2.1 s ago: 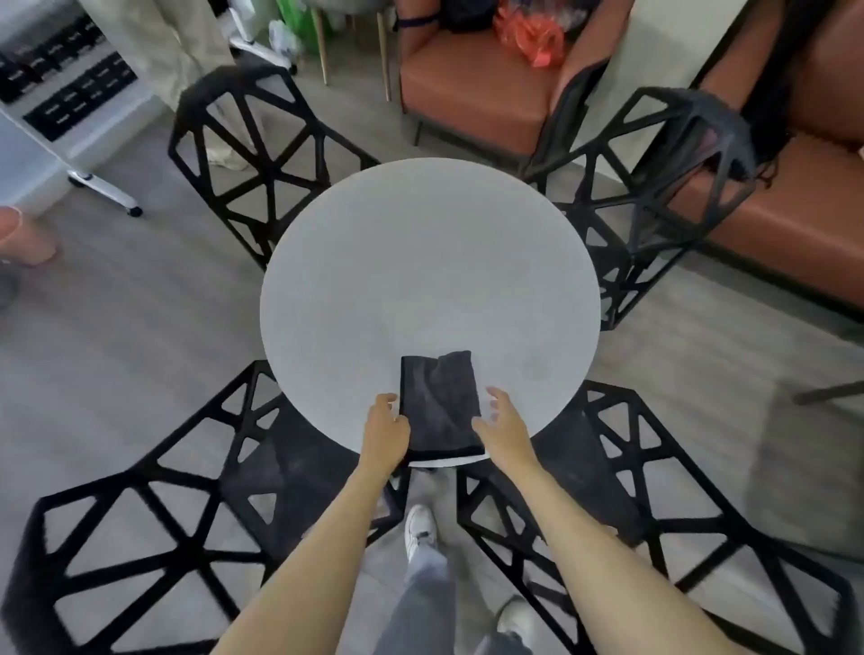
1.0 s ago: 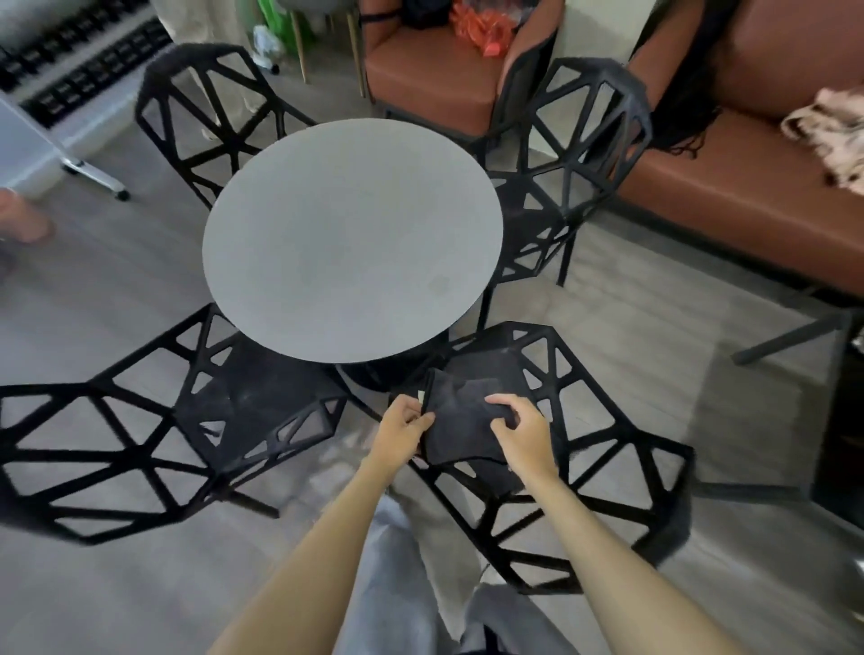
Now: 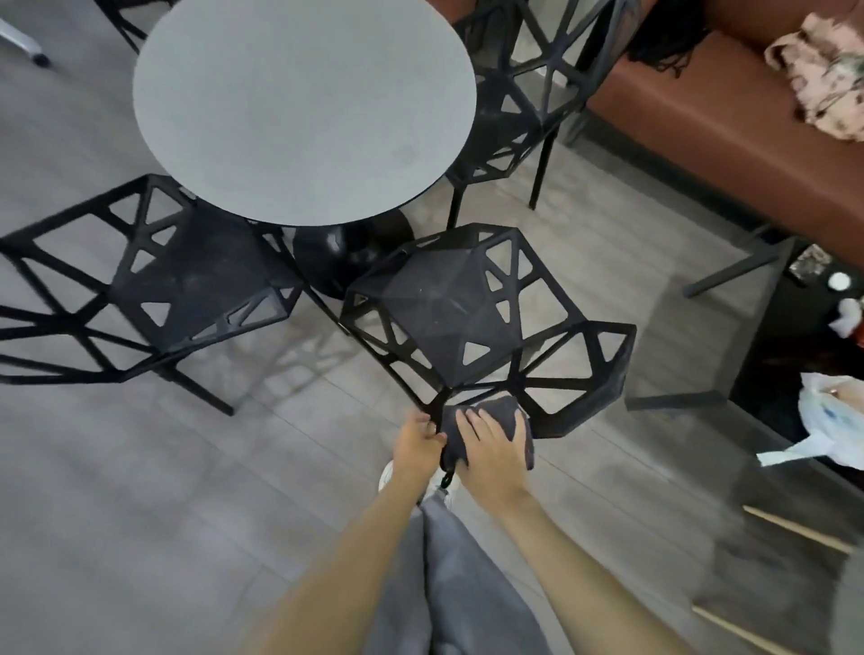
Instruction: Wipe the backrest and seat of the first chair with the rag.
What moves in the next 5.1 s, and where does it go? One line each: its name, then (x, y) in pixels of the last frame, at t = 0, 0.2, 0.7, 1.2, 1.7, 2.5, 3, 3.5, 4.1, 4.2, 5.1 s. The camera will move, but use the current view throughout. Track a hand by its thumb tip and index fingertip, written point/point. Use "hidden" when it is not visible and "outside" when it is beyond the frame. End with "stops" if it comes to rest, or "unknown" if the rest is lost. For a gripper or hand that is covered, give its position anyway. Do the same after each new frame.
dark grey folded rag: (486, 429) (466, 427) (524, 421) (581, 402) (550, 416) (617, 345) (597, 388) (597, 329) (613, 341) (603, 330) (580, 330)
left hand: (441, 439)/(427, 425) (431, 419)/(432, 425) (438, 407)/(443, 423) (433, 408)/(424, 419) (454, 414)/(426, 422) (500, 417)/(454, 433) (504, 414)/(458, 432) (516, 396)/(482, 422) (515, 402)/(487, 416) (516, 399)/(488, 416) (519, 395)/(489, 416)
right hand: (463, 476)/(465, 427) (466, 468)/(456, 436) (502, 449)/(504, 423) (582, 439)/(573, 405) (552, 442)/(537, 415) (615, 345)/(608, 329) (597, 404)/(586, 395) (588, 327)/(602, 331) (614, 349)/(607, 350) (600, 332)/(597, 334) (590, 325)/(580, 327)

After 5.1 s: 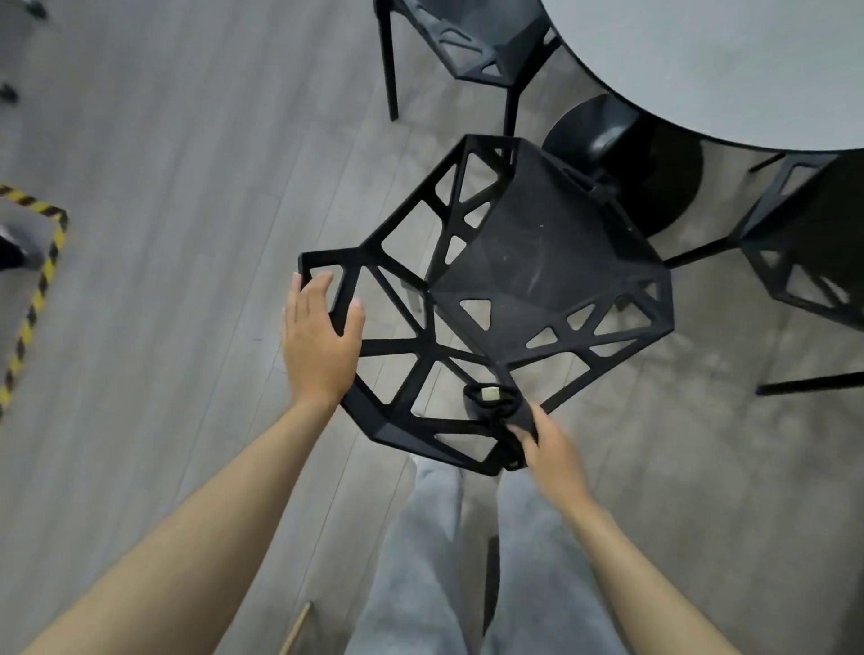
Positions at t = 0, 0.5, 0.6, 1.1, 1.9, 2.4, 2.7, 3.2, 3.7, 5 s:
dark grey folded rag: (504, 413) (490, 392) (464, 373) (499, 396) (476, 379) (486, 390) (468, 415) (415, 351) (422, 342) (410, 335)
left hand: (350, 299)/(328, 276) (353, 301)/(325, 269) (353, 301)/(324, 269) (358, 304)/(330, 276) (358, 304)/(331, 279) (357, 305)/(331, 279) (357, 304)/(331, 280) (342, 296)/(332, 278) (341, 297)/(332, 280) (323, 297)/(322, 271)
right hand: (514, 427)/(508, 414) (499, 407)/(492, 391) (469, 384)/(463, 372) (500, 408)/(502, 401) (468, 379)/(475, 379) (472, 386)/(491, 386) (451, 409)/(469, 417) (408, 342)/(418, 350) (424, 334)/(432, 346) (410, 345)/(413, 342)

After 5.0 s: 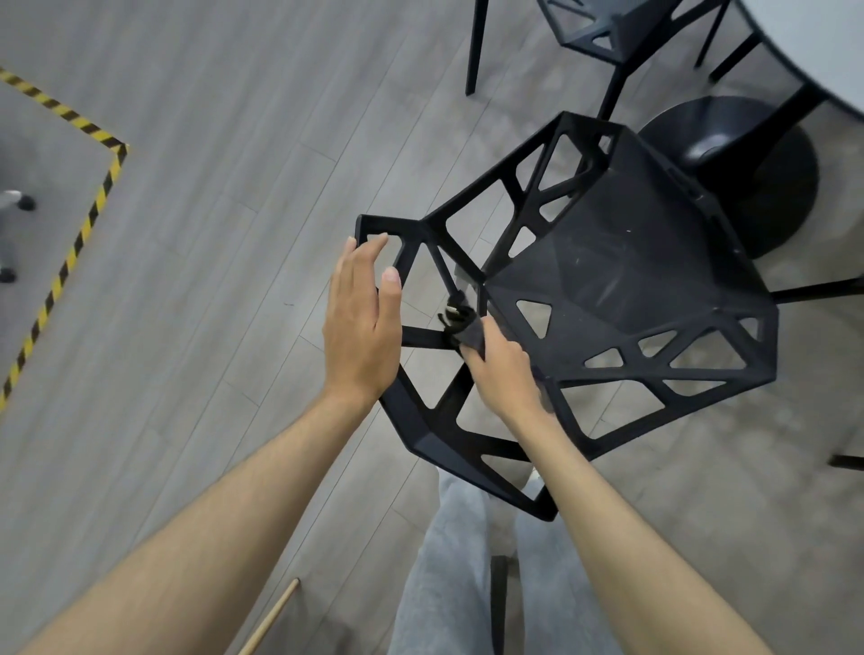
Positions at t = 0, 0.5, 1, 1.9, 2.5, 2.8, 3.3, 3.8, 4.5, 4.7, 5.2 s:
dark grey folded rag: (467, 331) (458, 329) (456, 425) (412, 257) (427, 249) (455, 290) (505, 356) (482, 345) (476, 300) (476, 291) (479, 291)
left hand: (384, 269)/(385, 238) (382, 269)/(383, 233) (389, 267)/(383, 230) (367, 245)/(355, 202) (373, 253)/(373, 219) (376, 251)/(372, 223) (383, 247)/(375, 222) (382, 249)/(373, 225) (383, 251)/(374, 227) (383, 251)/(372, 228) (377, 262)/(372, 229)
right hand: (465, 342)/(469, 339) (460, 347)/(455, 338) (489, 457)/(442, 431) (418, 279)/(409, 269) (437, 263)/(427, 245) (474, 307)/(454, 296) (523, 365)/(499, 363) (484, 362)/(477, 354) (483, 314)/(473, 312) (482, 298)/(473, 294) (487, 301)/(485, 297)

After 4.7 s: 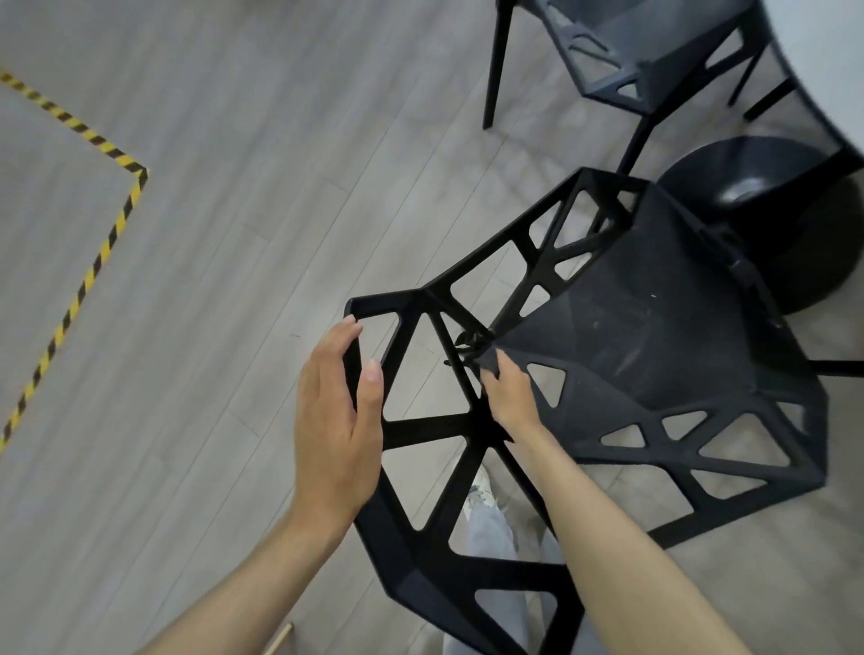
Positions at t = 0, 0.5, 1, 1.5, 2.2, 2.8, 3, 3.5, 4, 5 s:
dark grey folded rag: (482, 358) (484, 359) (499, 432) (516, 441) (460, 358) (454, 315) (408, 293) (406, 290) (412, 431) (585, 565)
left hand: (365, 360)/(358, 322) (360, 367)/(359, 324) (360, 368)/(362, 328) (360, 369)/(362, 327) (347, 366)/(350, 321) (340, 365)/(338, 317) (338, 366)/(328, 316) (333, 363)/(300, 311) (357, 375)/(324, 311) (428, 392)/(414, 359)
right hand: (488, 367)/(478, 361) (493, 371)/(491, 364) (518, 451)/(504, 438) (540, 466)/(513, 437) (464, 374)/(450, 355) (455, 321)/(450, 309) (394, 289)/(395, 294) (389, 299)/(391, 286) (399, 461)/(390, 408) (577, 573)/(591, 586)

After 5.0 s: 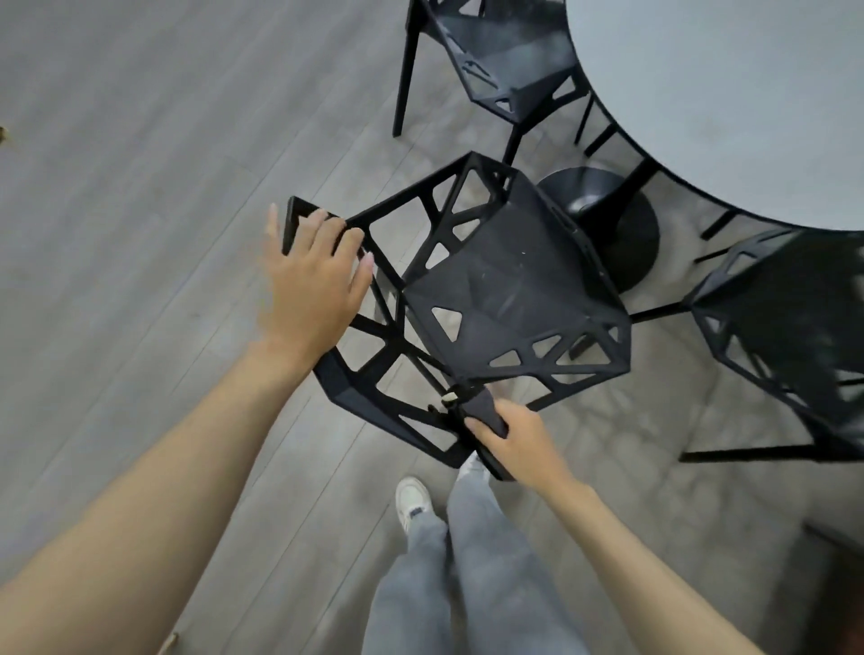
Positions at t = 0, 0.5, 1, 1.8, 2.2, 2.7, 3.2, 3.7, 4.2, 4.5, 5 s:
dark grey folded rag: (477, 415) (470, 396) (468, 379) (460, 381) (473, 397) (560, 380) (513, 417) (546, 390) (594, 378) (597, 371) (634, 364)
left hand: (359, 251)/(346, 239) (417, 323)/(404, 307) (413, 322)/(388, 317) (411, 324)/(390, 326) (406, 325)/(391, 345) (409, 321)/(394, 348) (411, 321)/(394, 346) (406, 320)/(391, 348) (414, 327)/(395, 352) (427, 328)/(407, 349) (465, 368)/(433, 351)
right hand: (471, 421)/(481, 430) (470, 396)/(474, 388) (469, 376)/(474, 381) (473, 389)/(470, 384) (474, 398)/(471, 393) (564, 395)/(577, 393) (510, 427)/(506, 408) (532, 407)/(544, 414) (583, 377)/(583, 380) (579, 379)/(578, 380) (627, 381)/(620, 370)

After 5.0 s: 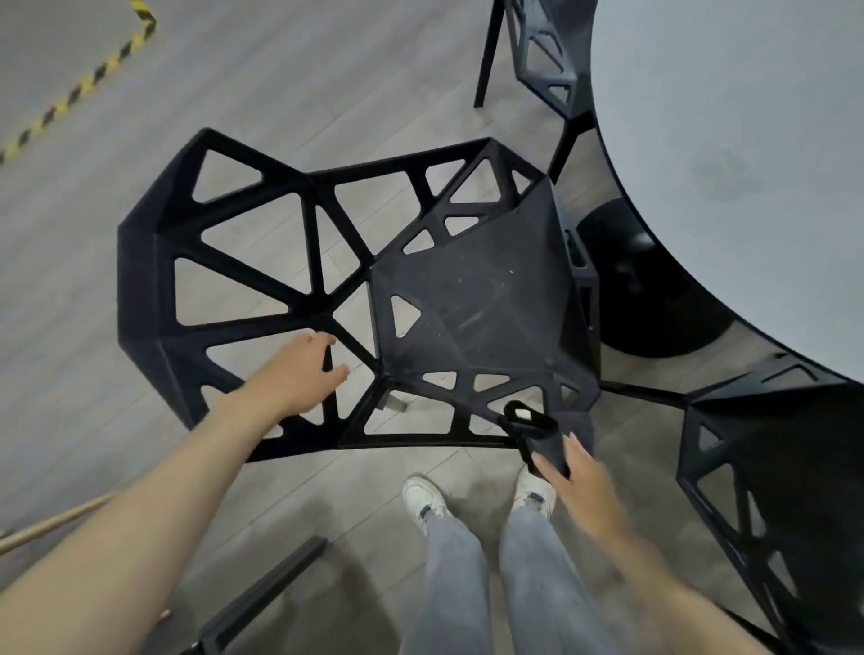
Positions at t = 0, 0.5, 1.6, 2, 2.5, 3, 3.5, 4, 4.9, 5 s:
dark grey folded rag: (551, 438) (499, 406) (415, 368) (439, 385) (436, 385) (430, 376) (542, 373) (549, 376) (550, 423) (549, 411)
left hand: (344, 364)/(332, 334) (359, 352)/(303, 337) (361, 342)/(308, 339) (349, 338)/(307, 338) (349, 341)/(309, 338) (352, 342)/(308, 335) (353, 343)/(307, 335) (397, 372)/(382, 343) (425, 382)/(416, 378) (424, 383)/(416, 380)
right hand: (535, 454)/(530, 438) (477, 412)/(479, 409) (418, 376)/(415, 367) (458, 392)/(427, 377) (459, 390)/(417, 381) (431, 392)/(394, 382) (545, 395)/(509, 379) (564, 400)/(526, 385) (561, 462)/(527, 442) (570, 439)/(530, 427)

